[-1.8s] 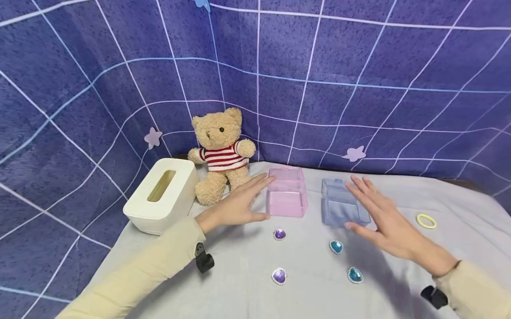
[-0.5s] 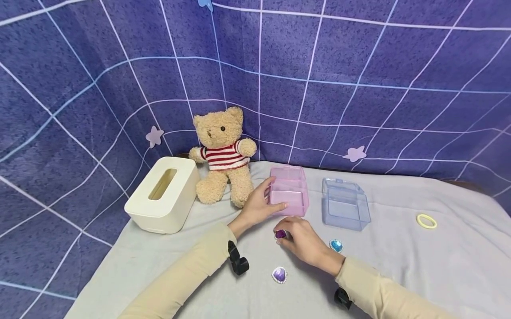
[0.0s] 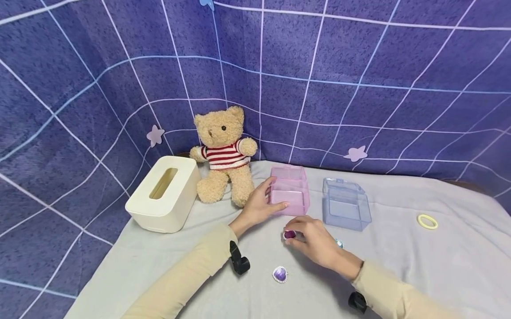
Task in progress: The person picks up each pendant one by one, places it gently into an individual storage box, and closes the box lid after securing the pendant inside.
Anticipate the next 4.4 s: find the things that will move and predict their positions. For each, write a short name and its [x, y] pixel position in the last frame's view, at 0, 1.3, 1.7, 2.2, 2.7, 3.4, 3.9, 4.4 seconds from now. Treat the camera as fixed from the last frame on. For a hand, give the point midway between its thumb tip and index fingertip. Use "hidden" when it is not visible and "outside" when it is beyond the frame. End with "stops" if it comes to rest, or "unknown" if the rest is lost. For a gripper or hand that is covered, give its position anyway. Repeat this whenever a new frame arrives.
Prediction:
purple gem pendant: [289, 235] [283, 190] [278, 194] stops
right hand: [280, 236] [274, 192] [270, 196] [272, 198] [279, 188] [277, 249] [271, 282] [272, 282]

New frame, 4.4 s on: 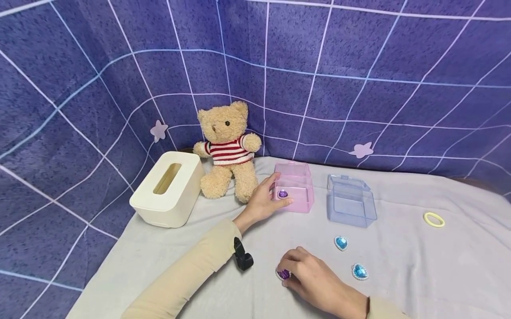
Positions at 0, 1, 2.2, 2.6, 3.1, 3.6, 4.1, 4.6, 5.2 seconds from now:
purple gem pendant: [283, 275] [303, 221] [295, 193] [296, 195] stops
right hand: [276, 279] [294, 226] [289, 196] [289, 200] [289, 199] [295, 189] [337, 209] [344, 238] [336, 244]

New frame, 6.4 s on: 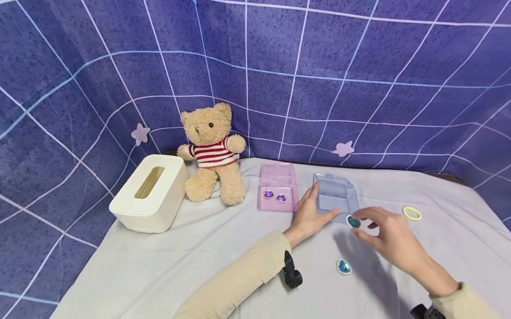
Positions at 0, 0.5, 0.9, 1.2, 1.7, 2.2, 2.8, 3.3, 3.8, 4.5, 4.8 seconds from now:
blue gem pendant: [354, 222] [339, 195] [328, 193] [323, 198] [323, 201] stops
blue gem pendant: [343, 267] [343, 267] [343, 267] [343, 267] [343, 267] [343, 267] [343, 267] [344, 270] [345, 270] [359, 236] [358, 209]
right hand: [347, 223] [334, 196] [322, 196] [318, 200] [317, 204] [322, 197] [335, 255] [336, 274] [336, 273] [349, 238] [351, 211]

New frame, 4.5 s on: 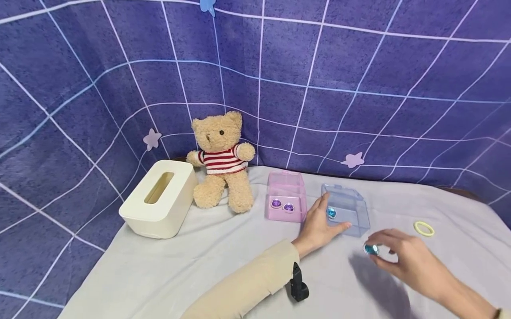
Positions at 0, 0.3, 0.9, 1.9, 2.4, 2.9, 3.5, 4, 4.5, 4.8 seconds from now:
blue gem pendant: [371, 249] [370, 221] [345, 211] [347, 219] stops
right hand: [361, 250] [362, 222] [339, 213] [342, 210] [353, 183] [360, 172] [362, 186] [359, 213] [352, 212] [352, 209]

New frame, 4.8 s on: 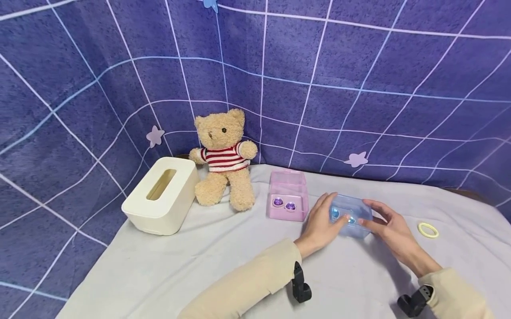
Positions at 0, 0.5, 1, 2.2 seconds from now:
left hand: [338, 202] [299, 182] [272, 192] [272, 195]
right hand: [355, 209] [358, 175] [305, 173] [300, 162]

